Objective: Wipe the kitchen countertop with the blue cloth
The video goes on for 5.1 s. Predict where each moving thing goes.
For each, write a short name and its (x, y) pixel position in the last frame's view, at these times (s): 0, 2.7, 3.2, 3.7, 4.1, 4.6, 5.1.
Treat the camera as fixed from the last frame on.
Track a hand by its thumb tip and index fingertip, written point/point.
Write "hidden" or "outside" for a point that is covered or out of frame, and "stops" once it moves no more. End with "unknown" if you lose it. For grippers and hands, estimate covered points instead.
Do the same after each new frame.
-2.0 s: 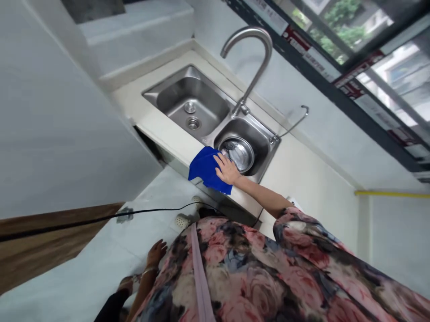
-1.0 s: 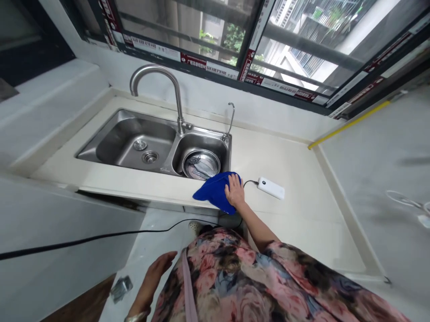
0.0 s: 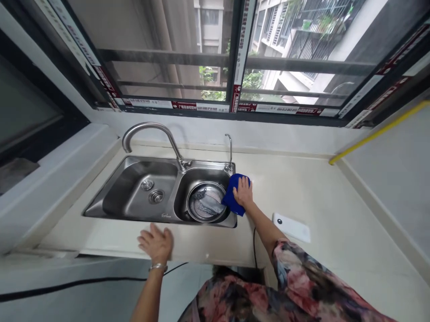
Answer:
blue cloth: (236, 194) (235, 163) (263, 166) (243, 163) (241, 162) (253, 173) (251, 201)
right hand: (235, 188)/(240, 178) (233, 160)/(229, 154) (267, 160)/(265, 156) (235, 161)/(233, 156) (234, 162)/(230, 156) (247, 171)/(244, 165) (246, 202)/(236, 193)

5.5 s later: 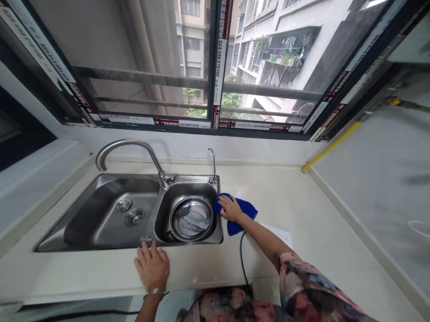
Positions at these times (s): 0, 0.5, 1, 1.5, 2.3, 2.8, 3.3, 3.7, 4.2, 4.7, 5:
blue cloth: (236, 213) (230, 190) (228, 200) (252, 200) (238, 200) (244, 205) (293, 209) (281, 197) (238, 180) (233, 204) (256, 201)
right hand: (222, 210)/(216, 202) (217, 187)/(216, 179) (214, 202)/(212, 198) (240, 198)/(239, 190) (222, 197)/(222, 188) (234, 203)/(231, 195) (281, 199)/(283, 193) (270, 186)/(278, 184) (227, 175)/(228, 169) (221, 200)/(219, 191) (246, 197)/(243, 189)

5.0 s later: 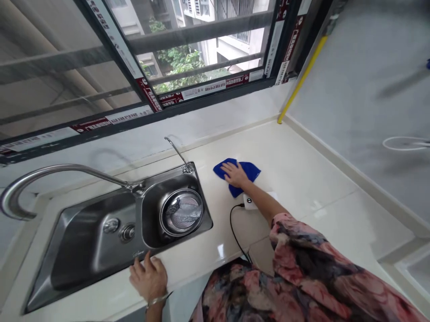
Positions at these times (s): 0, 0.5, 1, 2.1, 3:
blue cloth: (236, 175) (284, 170) (254, 155) (319, 202) (318, 247)
left hand: (154, 259)/(148, 254) (155, 259)/(150, 254) (155, 261)/(149, 255) (159, 258)/(152, 251) (206, 246)/(201, 231)
right hand: (225, 176)/(221, 168) (274, 163)/(282, 158) (244, 151)/(249, 145) (308, 194)/(312, 187) (307, 239)/(311, 225)

